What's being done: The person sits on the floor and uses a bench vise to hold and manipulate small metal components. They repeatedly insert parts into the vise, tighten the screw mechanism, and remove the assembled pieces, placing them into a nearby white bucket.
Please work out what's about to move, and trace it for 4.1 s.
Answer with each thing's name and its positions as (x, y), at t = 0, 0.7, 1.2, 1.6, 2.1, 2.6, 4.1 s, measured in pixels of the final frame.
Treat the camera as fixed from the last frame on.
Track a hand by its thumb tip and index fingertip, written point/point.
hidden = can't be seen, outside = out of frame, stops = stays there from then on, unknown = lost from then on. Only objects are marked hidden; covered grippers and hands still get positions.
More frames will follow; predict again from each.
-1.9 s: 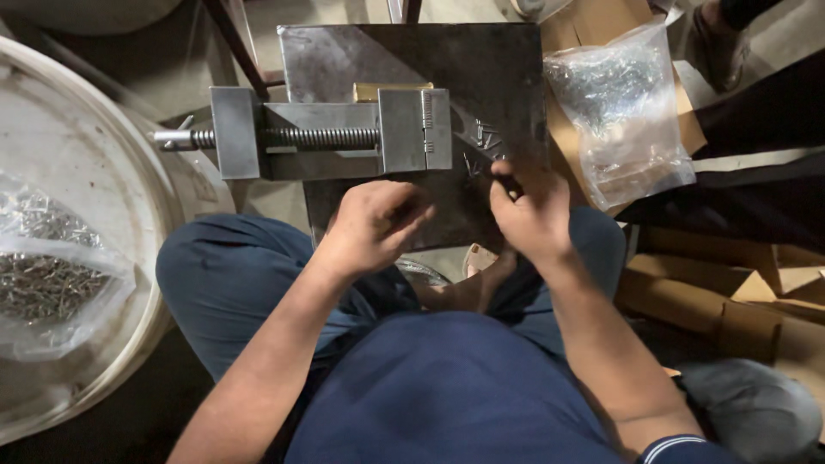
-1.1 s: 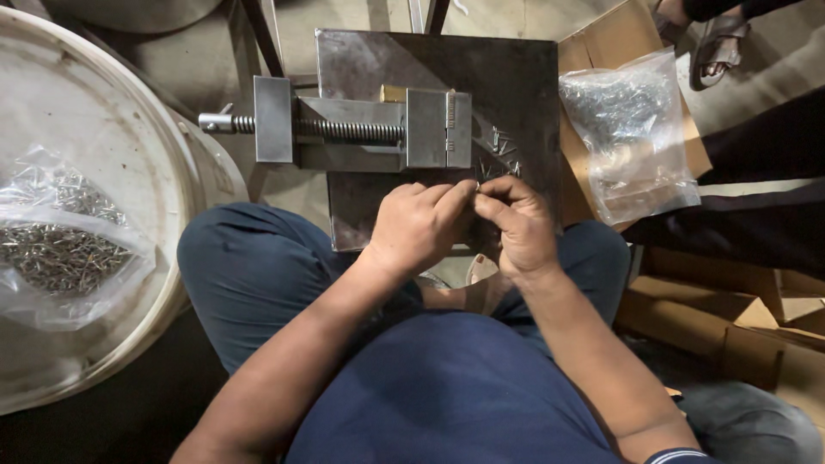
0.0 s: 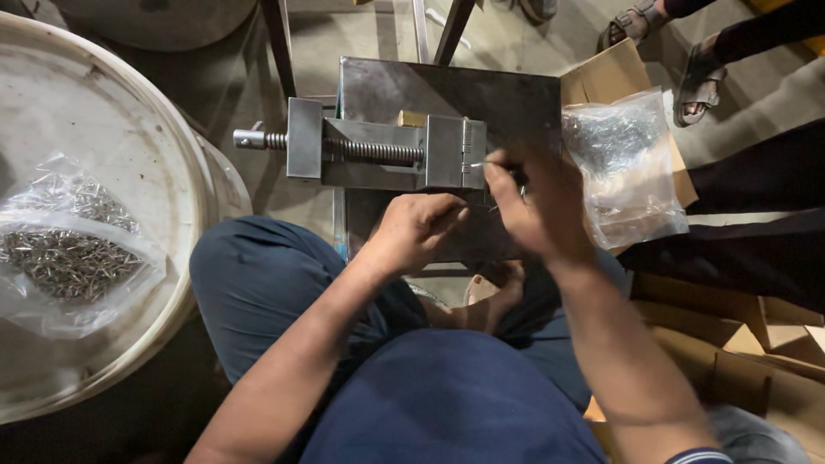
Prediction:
small silver screw: hidden hidden hidden hidden (521, 195) (476, 214) (465, 220)
left hand: (464, 216)/(462, 208) (462, 214)/(461, 205) (461, 222)/(458, 213) (463, 222)/(457, 215) (475, 229)/(468, 210) (474, 225)/(466, 219) (463, 229)/(457, 231)
right hand: (489, 171)/(495, 162) (504, 168)/(504, 161) (526, 225)/(526, 209) (507, 230)/(509, 214) (529, 214)/(528, 215) (489, 211)/(488, 216) (475, 231)/(473, 219)

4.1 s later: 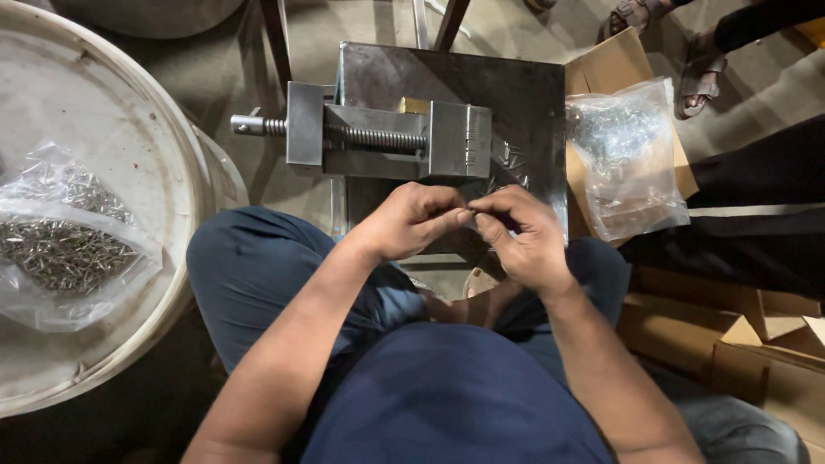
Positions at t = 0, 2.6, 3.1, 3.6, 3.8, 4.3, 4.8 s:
small silver screw: (469, 209) hidden (461, 180) (452, 171) (452, 170) hidden hidden
left hand: (467, 218)/(461, 220) (432, 193)/(427, 187) (445, 209)/(447, 209) (445, 212)/(449, 209) (445, 212)/(446, 205) (440, 224)/(428, 228) (446, 229)/(433, 223)
right hand: (479, 220)/(478, 207) (434, 182)/(439, 181) (469, 182)/(479, 176) (456, 179)/(463, 167) (458, 176)/(463, 165) (508, 225)/(514, 213) (494, 234)/(506, 224)

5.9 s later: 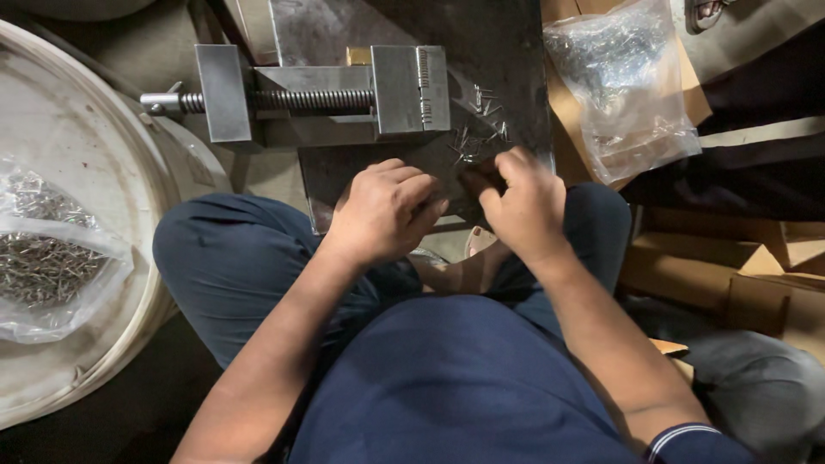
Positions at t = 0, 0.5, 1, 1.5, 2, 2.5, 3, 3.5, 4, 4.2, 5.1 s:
small silver screw: hidden (447, 169) (438, 162) (437, 160) (435, 158) (434, 119) (430, 110) (430, 107) hidden hidden hidden
left hand: (441, 206)/(425, 199) (445, 188)/(441, 179) (436, 177)/(437, 166) (436, 175)/(435, 170) (433, 175)/(437, 168) (423, 160)/(427, 153) (424, 163)/(427, 154) (424, 163)/(427, 153) (422, 164)/(424, 152) (423, 172)/(424, 163) (423, 183)/(412, 173)
right hand: (489, 184)/(499, 166) (452, 170)/(457, 170) (448, 163)/(454, 154) (444, 156)/(455, 150) (442, 158)/(447, 149) (445, 118)/(450, 107) (442, 109)/(447, 101) (443, 107)/(448, 97) (454, 109)/(452, 97) (506, 129)/(509, 121) (483, 157)/(478, 139)

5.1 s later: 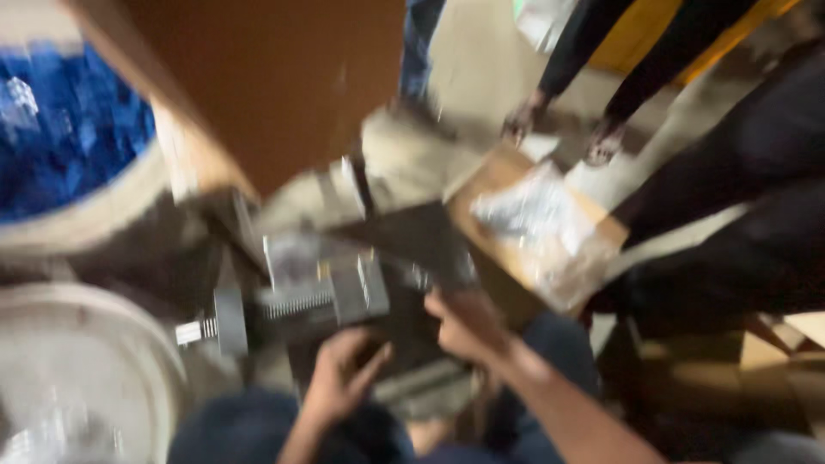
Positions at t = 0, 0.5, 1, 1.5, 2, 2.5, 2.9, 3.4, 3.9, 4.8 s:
small silver screw: hidden hidden hidden hidden (403, 314) (402, 319) (398, 319) (375, 288) (383, 293) hidden
left hand: (389, 350)/(380, 344) (395, 337)/(386, 321) (394, 335)/(385, 313) (391, 337)/(383, 319) (399, 339)/(392, 306) (401, 342)/(396, 338) (403, 338)/(397, 331) (396, 332)/(395, 318) (397, 331)/(396, 318) (396, 342)/(391, 349)
right hand: (440, 315)/(432, 302) (431, 322)/(424, 306) (410, 314)/(419, 307) (423, 323)/(422, 313) (410, 314)/(412, 313) (409, 325)/(409, 314) (403, 316)/(406, 309) (381, 284)/(385, 280) (390, 290)/(391, 285) (431, 322)/(423, 313)

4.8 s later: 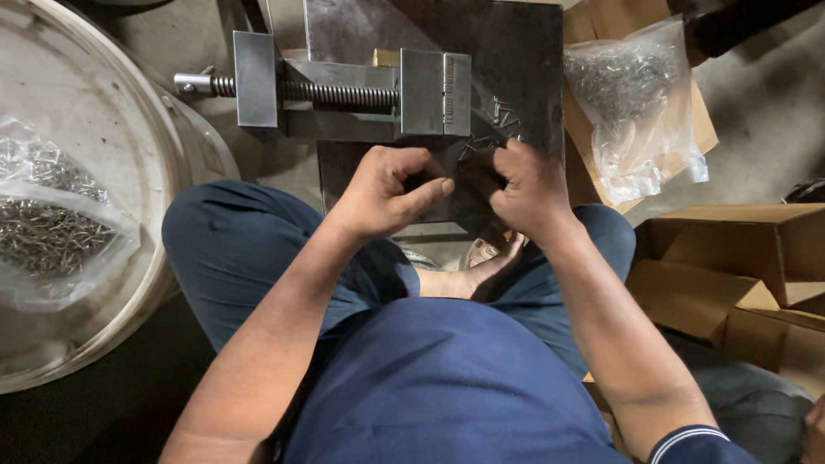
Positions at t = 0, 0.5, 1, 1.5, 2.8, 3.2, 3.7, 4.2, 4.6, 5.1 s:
small silver screw: hidden hidden (403, 175) (381, 175) (420, 127) hidden hidden hidden hidden hidden
small silver screw: hidden hidden hidden hidden hidden hidden hidden hidden (477, 171) (445, 176)
left hand: (447, 186)/(437, 192) (448, 184)/(438, 184) (389, 187)/(389, 169) (391, 172)/(385, 165) (428, 179)/(430, 161) (427, 179)/(428, 164) (429, 183)/(425, 178) (429, 183)/(426, 178) (434, 188)/(434, 167) (436, 184)/(434, 181)
right hand: (485, 176)/(479, 164) (491, 180)/(469, 160) (411, 184)/(411, 178) (405, 192)/(406, 183) (433, 131)/(439, 120) (489, 122)/(488, 112) (496, 183)/(495, 164) (482, 177)/(484, 163) (480, 172)/(485, 167) (462, 175)/(460, 176)

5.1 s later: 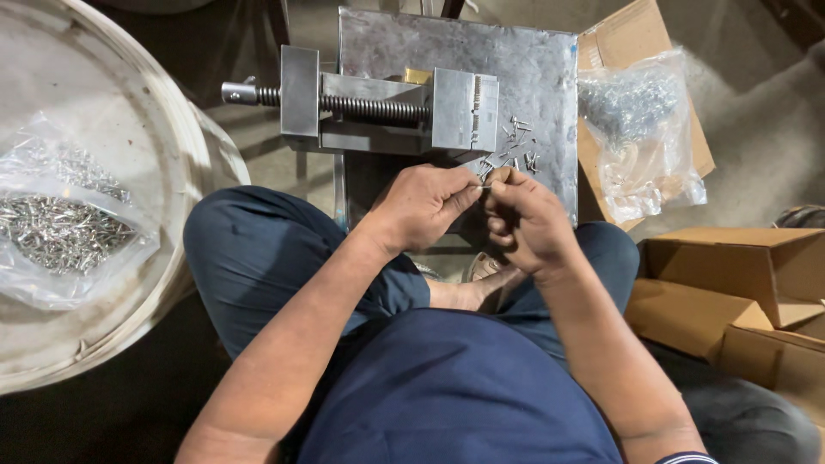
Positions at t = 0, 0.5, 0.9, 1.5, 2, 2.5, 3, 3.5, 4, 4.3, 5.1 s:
small silver screw: (485, 187) (490, 147) (479, 127) hidden hidden hidden hidden hidden hidden hidden hidden
small silver screw: hidden hidden hidden hidden hidden (492, 200) (482, 188) (479, 146) (475, 139) hidden hidden
left hand: (479, 193)/(474, 191) (474, 192)/(472, 174) (472, 189)/(474, 178) (470, 188)/(470, 175) (472, 193)/(469, 182) (487, 207)/(489, 189) (480, 196)/(476, 194) (470, 182)/(477, 174) (470, 185)/(474, 175) (470, 187)/(471, 183) (475, 198)/(474, 190)
right hand: (499, 187)/(496, 187) (505, 149)/(511, 147) (492, 131)/(497, 123) (532, 155)/(534, 145) (523, 198)/(521, 182) (501, 205)/(498, 202) (498, 191)/(493, 192) (495, 150)/(503, 143) (491, 148)/(495, 135) (529, 177)/(533, 168) (509, 189)/(513, 181)

